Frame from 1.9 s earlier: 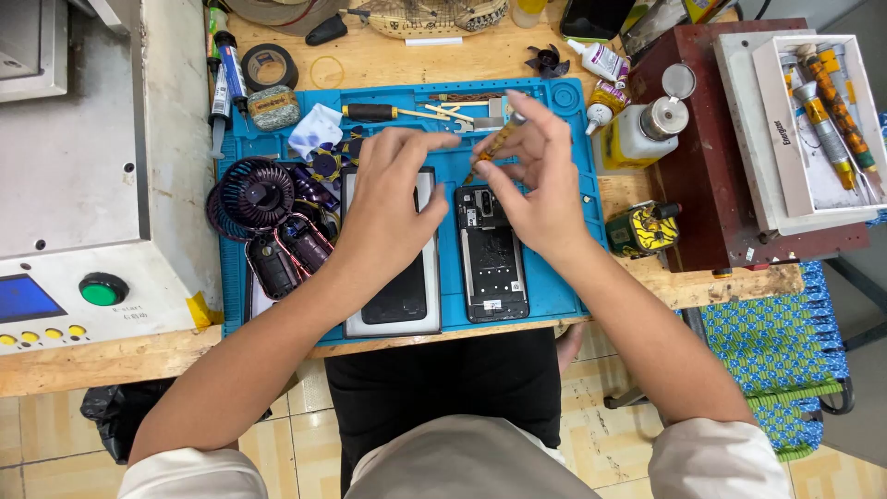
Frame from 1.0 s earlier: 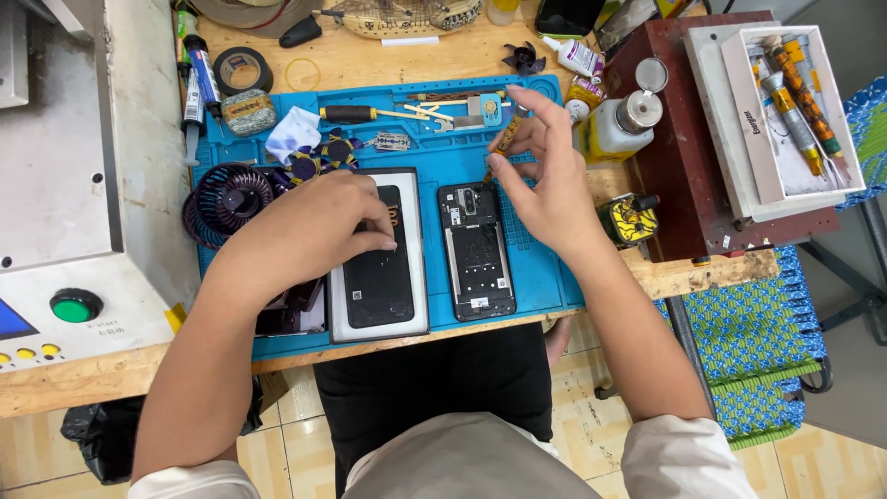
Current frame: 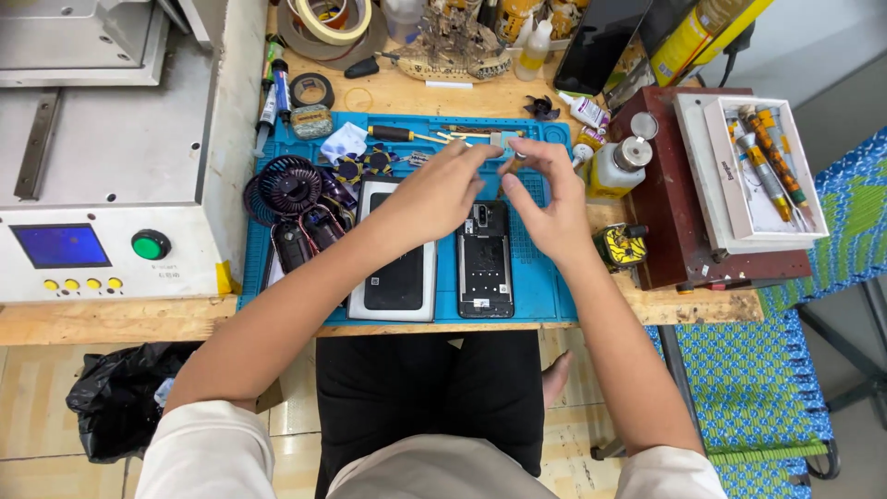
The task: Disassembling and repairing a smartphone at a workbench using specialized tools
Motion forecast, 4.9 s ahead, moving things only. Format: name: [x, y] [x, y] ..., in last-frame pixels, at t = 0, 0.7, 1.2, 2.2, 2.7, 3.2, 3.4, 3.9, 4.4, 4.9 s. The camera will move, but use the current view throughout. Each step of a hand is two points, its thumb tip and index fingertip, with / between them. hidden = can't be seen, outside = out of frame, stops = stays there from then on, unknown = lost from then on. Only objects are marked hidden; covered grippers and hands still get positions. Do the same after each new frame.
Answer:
orange patterned precision screwdriver: [510, 165] [509, 175] [513, 174] [516, 161] [573, 142] [662, 152] [640, 151] [613, 146] [548, 170] [536, 177]
left hand: [475, 182]/[495, 147] [472, 196]/[515, 162] [464, 179]/[484, 184] [458, 172]/[475, 187] [504, 207]/[514, 164] [472, 203]/[491, 203] [487, 211]/[495, 194] [490, 202]/[489, 204] [495, 190]/[492, 187] [493, 181]/[486, 176]
right hand: [507, 175]/[515, 138] [521, 164]/[517, 147] [525, 163]/[520, 147] [509, 167]/[518, 134] [552, 149]/[611, 105] [649, 147]/[751, 148] [622, 145]/[715, 135] [594, 142]/[672, 119] [536, 177]/[576, 130] [523, 184]/[560, 141]

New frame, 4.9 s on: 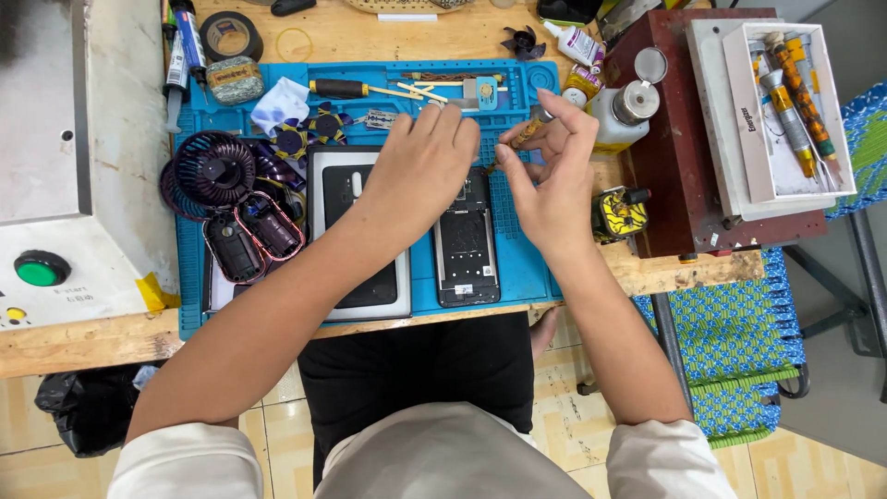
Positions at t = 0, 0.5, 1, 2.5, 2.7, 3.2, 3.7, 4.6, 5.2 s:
orange patterned precision screwdriver: [520, 140] [507, 144] [506, 147] [510, 142] [510, 134] [529, 132] [504, 138] [494, 156] [488, 165]
left hand: [468, 145]/[460, 138] [385, 219]/[376, 225] [440, 179]/[454, 159] [443, 169]/[494, 75] [417, 172]/[485, 100] [485, 184]/[472, 174] [400, 205]/[382, 227] [333, 429]/[351, 427] [489, 125]/[509, 81]
right hand: [504, 148]/[548, 94] [480, 162]/[522, 110] [500, 155]/[517, 116] [510, 144]/[525, 107] [491, 155]/[529, 89] [507, 148]/[583, 85] [486, 157]/[527, 94] [479, 165]/[490, 117] [503, 155]/[498, 125]

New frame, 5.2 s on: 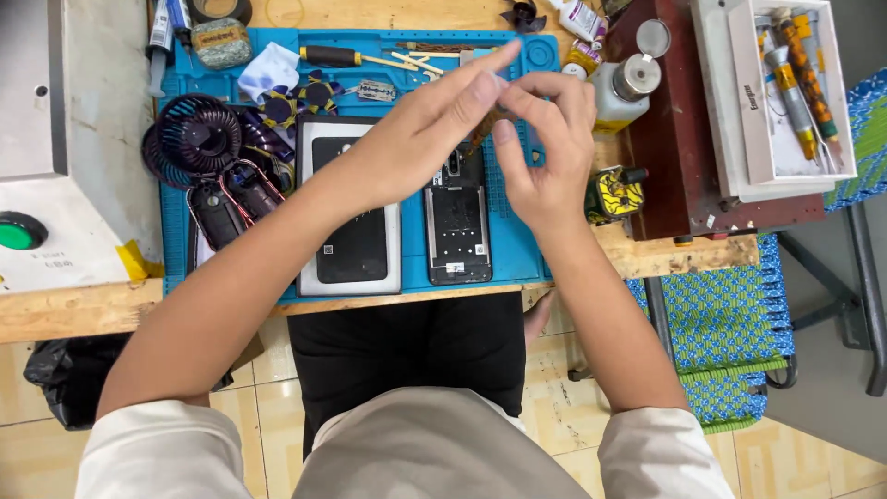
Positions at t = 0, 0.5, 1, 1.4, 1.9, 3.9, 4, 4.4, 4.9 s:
orange patterned precision screwdriver: [482, 129] [481, 118] [480, 119] [515, 102] [535, 98] [466, 262] [465, 256] [473, 283] [472, 295]
left hand: [483, 79]/[508, 38] [444, 77]/[466, 46] [459, 93]/[466, 38] [466, 165]/[463, 131] [389, 196]/[377, 204] unknown
right hand: [499, 118]/[494, 86] [499, 118]/[501, 79] [489, 122]/[495, 77] [486, 120]/[553, 54] [511, 105]/[593, 47] [457, 268]/[467, 247] [461, 271]/[470, 244] [483, 292]/[474, 258] [485, 319]/[471, 262]

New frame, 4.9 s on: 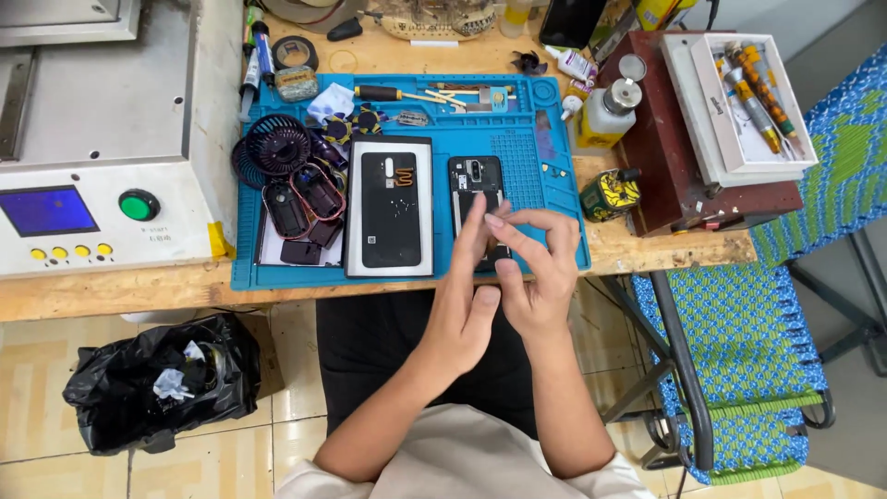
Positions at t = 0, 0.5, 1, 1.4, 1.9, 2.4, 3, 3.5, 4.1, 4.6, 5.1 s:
orange patterned precision screwdriver: [493, 241] [493, 241] [514, 226] [529, 223] [543, 227] [506, 244] [523, 230] [521, 232] [520, 234] [550, 235] [551, 233]
left hand: [489, 289]/[472, 205] [431, 295]/[466, 256] [459, 273]/[445, 244] [477, 263]/[475, 233] [448, 238]/[441, 239] [416, 231]/[417, 222] [469, 277]/[483, 239] [495, 286]/[478, 212] [508, 282]/[479, 215] [493, 271]/[494, 238] [424, 240]/[421, 235]
right hand: [505, 258]/[492, 216] [515, 250]/[504, 214] [498, 237]/[534, 197] [514, 234]/[564, 190] [524, 237]/[574, 196] [496, 253]/[508, 230] [540, 247]/[537, 202] [528, 254]/[530, 207] [525, 250]/[535, 215] [530, 245]/[588, 207] [531, 245]/[579, 209]

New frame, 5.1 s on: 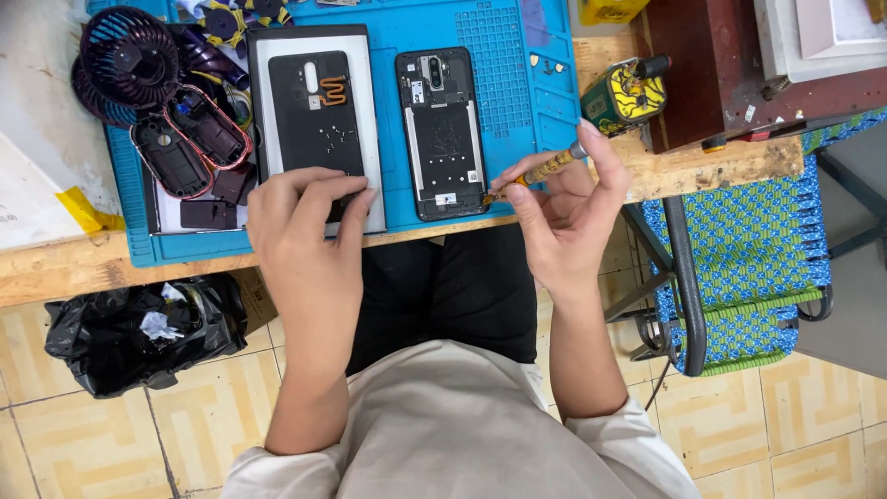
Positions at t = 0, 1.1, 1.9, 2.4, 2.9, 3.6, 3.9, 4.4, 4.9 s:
orange patterned precision screwdriver: [539, 171] [504, 196] [535, 164] [560, 158] [511, 183] [503, 173] [513, 162] stops
left hand: [369, 189]/[363, 185] [496, 308]/[447, 161] [488, 234]/[468, 196] [426, 202]/[425, 199] [335, 164]/[322, 152] [523, 186]/[523, 144] [518, 184]/[531, 136] [538, 181]/[532, 163] [475, 206]/[465, 142]
right hand: [514, 186]/[580, 137] [521, 224]/[524, 158] [505, 182]/[579, 116] [533, 168]/[625, 109] [486, 191]/[528, 147] [520, 219]/[507, 140] [525, 211]/[519, 130] [524, 218]/[507, 137] [539, 219]/[519, 141]

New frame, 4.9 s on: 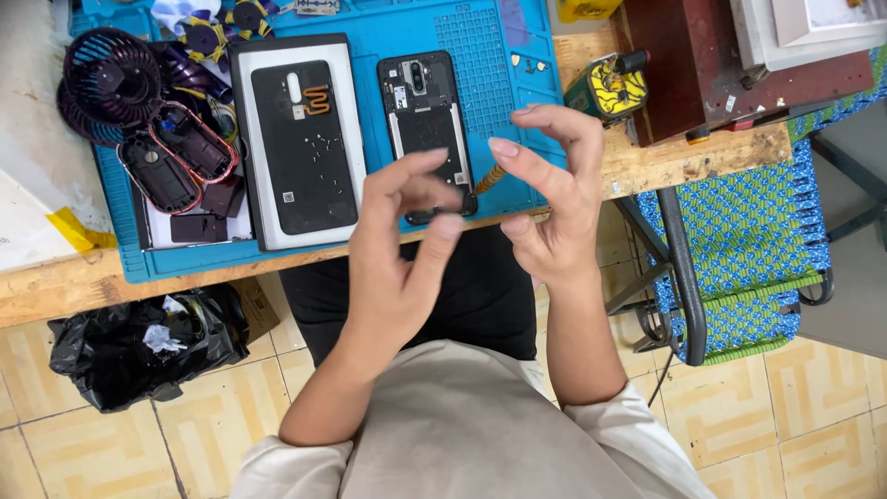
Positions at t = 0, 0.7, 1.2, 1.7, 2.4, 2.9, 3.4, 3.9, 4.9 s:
orange patterned precision screwdriver: [491, 177] [501, 175] [535, 167] [452, 187] [419, 203] [397, 208] [397, 213] [407, 208] [466, 185]
left hand: [453, 215]/[441, 152] [454, 242]/[448, 213] [478, 207]/[467, 183] [315, 193]/[319, 176] [315, 199]/[327, 204] [367, 236]/[332, 142] [366, 267]/[334, 184] [363, 283]/[356, 226] [407, 229]/[398, 225]
right hand: [516, 226]/[494, 148] [497, 223]/[513, 143] [513, 180]/[587, 123] [436, 206]/[483, 147] [403, 218]/[411, 181] [410, 232]/[398, 180] [435, 235]/[407, 177] [440, 224]/[418, 175] [450, 195]/[502, 144]

